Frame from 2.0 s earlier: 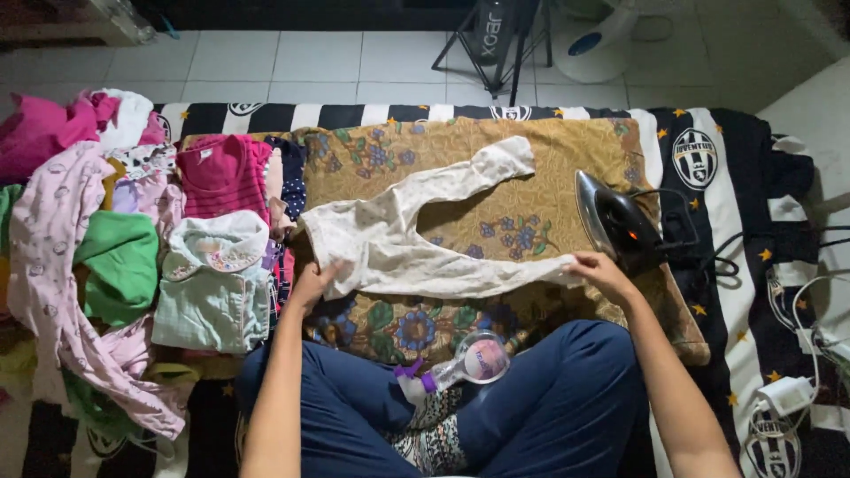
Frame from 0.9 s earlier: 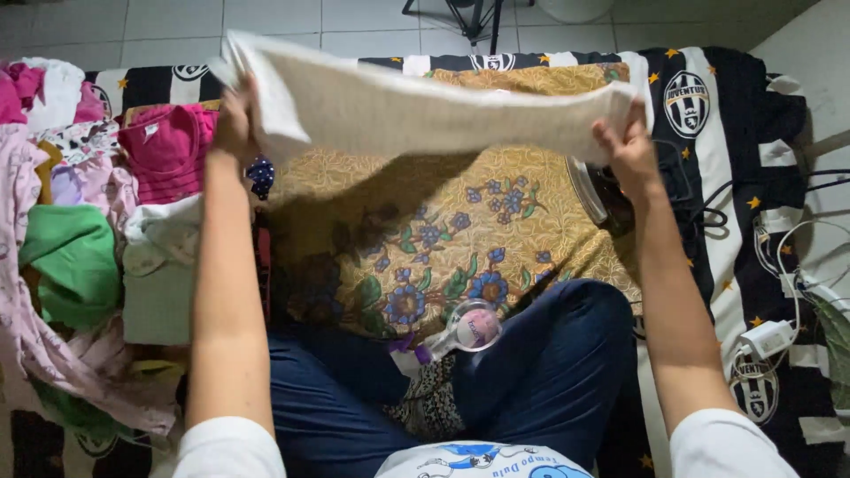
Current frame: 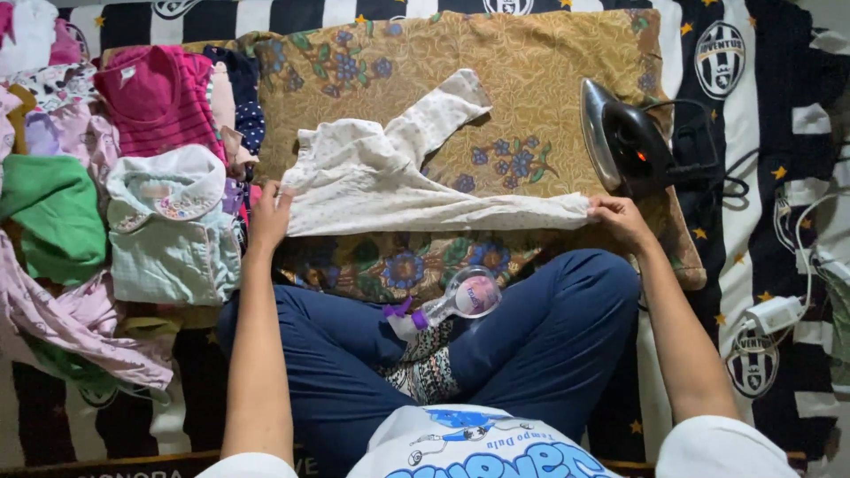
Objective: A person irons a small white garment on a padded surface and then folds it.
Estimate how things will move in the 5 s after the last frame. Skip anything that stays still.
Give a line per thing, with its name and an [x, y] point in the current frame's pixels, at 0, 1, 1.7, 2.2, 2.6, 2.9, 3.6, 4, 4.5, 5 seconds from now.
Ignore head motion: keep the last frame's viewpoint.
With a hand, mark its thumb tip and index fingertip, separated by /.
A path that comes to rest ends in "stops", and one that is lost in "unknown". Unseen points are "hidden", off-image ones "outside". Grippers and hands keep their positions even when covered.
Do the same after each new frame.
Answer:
small white dotted pants: [405, 190] [412, 186] [411, 183] [415, 184] [418, 180] [414, 180] [413, 183] [412, 184] [393, 177] [394, 188]
black and silver clothes iron: [627, 141] [627, 141] [627, 141] [627, 141] [620, 139] [543, 212] [520, 207] [465, 209] [411, 218] [491, 214]
left hand: [290, 190]/[286, 189] [296, 173]/[293, 177] [314, 187]/[284, 174] [321, 201]/[290, 196] [324, 197]/[299, 194] [321, 182]/[300, 191] [298, 188]/[289, 190] [295, 185]/[287, 188] [295, 187]/[284, 184] [331, 164]/[304, 147]
right hand: [586, 209]/[588, 212] [583, 193]/[580, 183] [573, 212]/[588, 181] [601, 169]/[600, 155] [636, 135]/[647, 122] [538, 224]/[563, 208] [520, 206]/[548, 195] [467, 210]/[492, 198] [410, 213]/[438, 202] [507, 225]/[523, 205]

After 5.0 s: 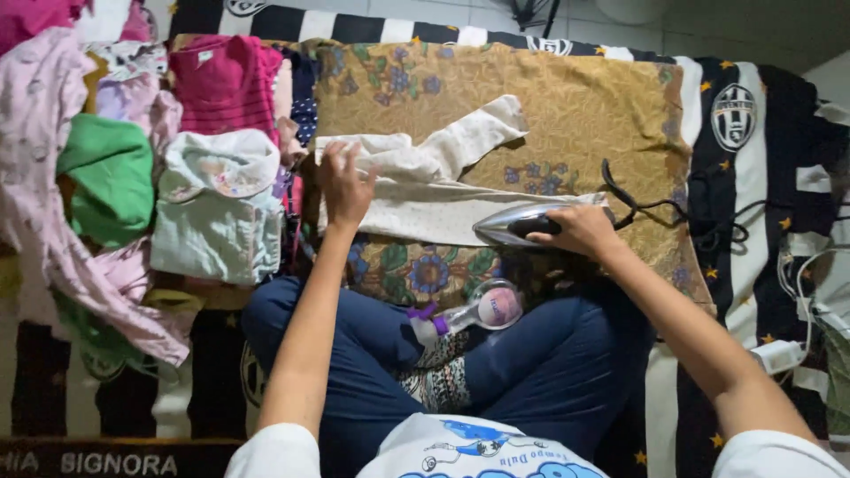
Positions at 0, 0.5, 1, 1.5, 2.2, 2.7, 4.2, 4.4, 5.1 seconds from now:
black and silver clothes iron: [529, 226] [526, 215] [528, 211] [524, 212] [481, 219] [426, 218] [538, 211] [606, 210] [630, 152]
left hand: [380, 164]/[359, 144] [419, 114]/[406, 112] [428, 128]/[418, 129] [376, 173]/[348, 160] [353, 189]/[333, 192] [322, 191]/[322, 190] [322, 195]/[318, 188] [322, 195]/[314, 188] [364, 245]/[375, 224]
right hand: [535, 241]/[552, 224] [524, 228]/[544, 215] [523, 225]/[544, 214] [523, 225]/[544, 214] [478, 231]/[497, 216] [425, 225]/[445, 210] [532, 214]/[555, 201] [600, 200]/[627, 198] [573, 246]/[568, 221]

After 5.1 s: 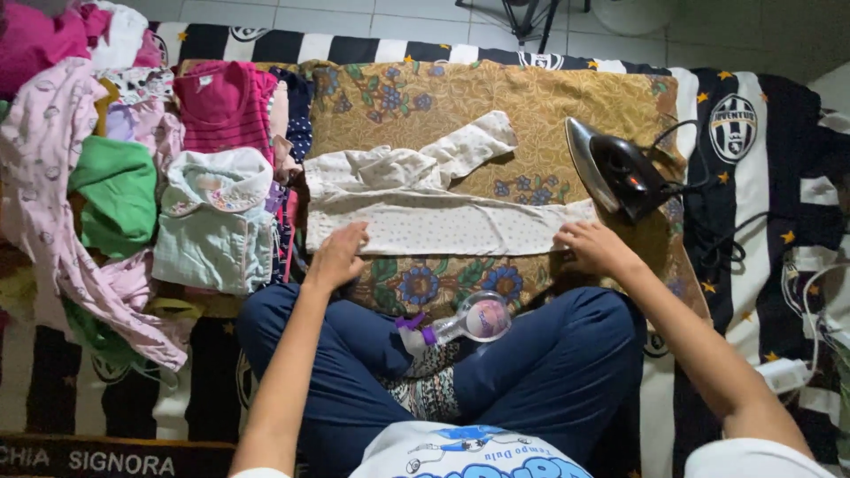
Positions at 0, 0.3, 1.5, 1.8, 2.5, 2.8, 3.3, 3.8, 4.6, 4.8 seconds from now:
small white dotted pants: [432, 203] [435, 207] [428, 207] [458, 231] [459, 204] [462, 205] [457, 215] stops
black and silver clothes iron: [614, 169] [614, 169] [614, 169] [614, 169] [614, 169] [614, 169] [614, 169] [610, 164] [571, 232] [574, 224]
left hand: [354, 257]/[365, 236] [332, 236]/[338, 235] [323, 244]/[311, 238] [313, 224]/[308, 215] [343, 167]/[310, 160] [356, 187]/[324, 190] [344, 203]/[310, 180] [462, 246]/[462, 206] [443, 227]/[450, 231] [444, 228]/[451, 231]
right hand: [563, 259]/[559, 233] [577, 243]/[573, 235] [553, 181]/[558, 171] [628, 233]/[620, 226] [590, 238]/[618, 231] [591, 236]/[596, 237] [594, 244]/[617, 230] [617, 157]/[636, 136] [567, 230]/[593, 220] [568, 220]/[595, 213]

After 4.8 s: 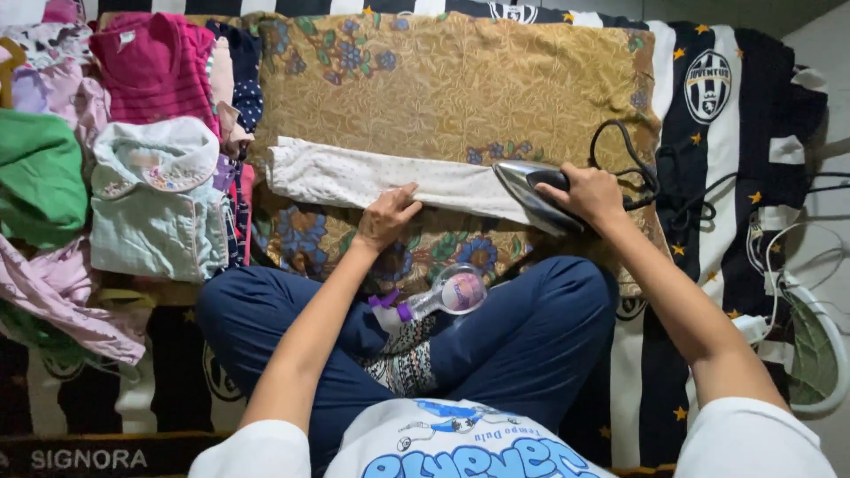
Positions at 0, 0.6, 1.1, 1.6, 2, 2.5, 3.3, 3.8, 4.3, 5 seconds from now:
small white dotted pants: [422, 182] [426, 185] [418, 189] [406, 187] [396, 187] [421, 184] [425, 190] [423, 189] [420, 189] [375, 191]
black and silver clothes iron: [545, 194] [517, 211] [499, 194] [453, 185] [389, 191] [348, 181] [594, 157] [607, 143] stops
left hand: [411, 202]/[418, 205] [402, 208]/[405, 210] [400, 229]/[397, 228] [311, 162]/[278, 154] [296, 144]/[273, 151] [295, 145]/[276, 152] [358, 184]/[351, 158] [332, 205]/[286, 200] [299, 166]/[298, 180] [289, 183]/[291, 193]
right hand: [538, 190]/[566, 181] [513, 227]/[529, 205] [494, 193]/[515, 175] [453, 186]/[475, 171] [391, 199]/[411, 179] [348, 183]/[365, 166] [589, 142]/[623, 141] [517, 169]/[518, 181] [527, 189]/[523, 199] [429, 216]/[400, 193]

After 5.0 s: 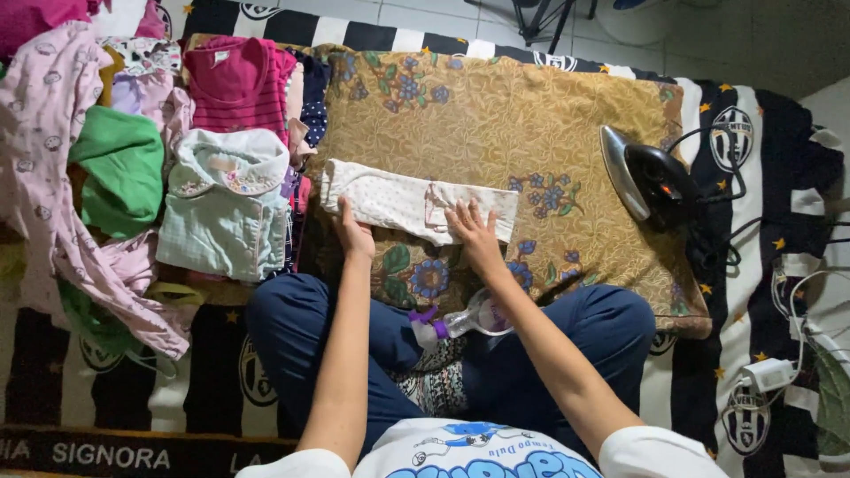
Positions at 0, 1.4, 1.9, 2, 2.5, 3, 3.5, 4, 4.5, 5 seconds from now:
small white dotted pants: [420, 206] [470, 214] [473, 180] stops
black and silver clothes iron: [647, 178] [647, 178] [647, 178] [647, 178] [647, 178] [647, 178] [647, 178] [631, 172] [479, 190] [537, 197]
left hand: [342, 192]/[337, 203] [444, 200]/[437, 190] [447, 226]/[434, 223] [441, 224]/[433, 222] [436, 218]/[433, 221] [446, 209]/[455, 186] [465, 201]/[466, 156] [444, 230]/[432, 228] [432, 225]/[426, 227] [429, 225]/[426, 226]
right hand: [468, 234]/[444, 209] [501, 211]/[511, 192] [476, 223]/[502, 207] [478, 228]/[502, 218] [486, 230]/[498, 230] [487, 208]/[491, 184] [463, 190]/[474, 157] [629, 166]/[660, 160] [473, 189]/[490, 177] [530, 191]/[553, 184]

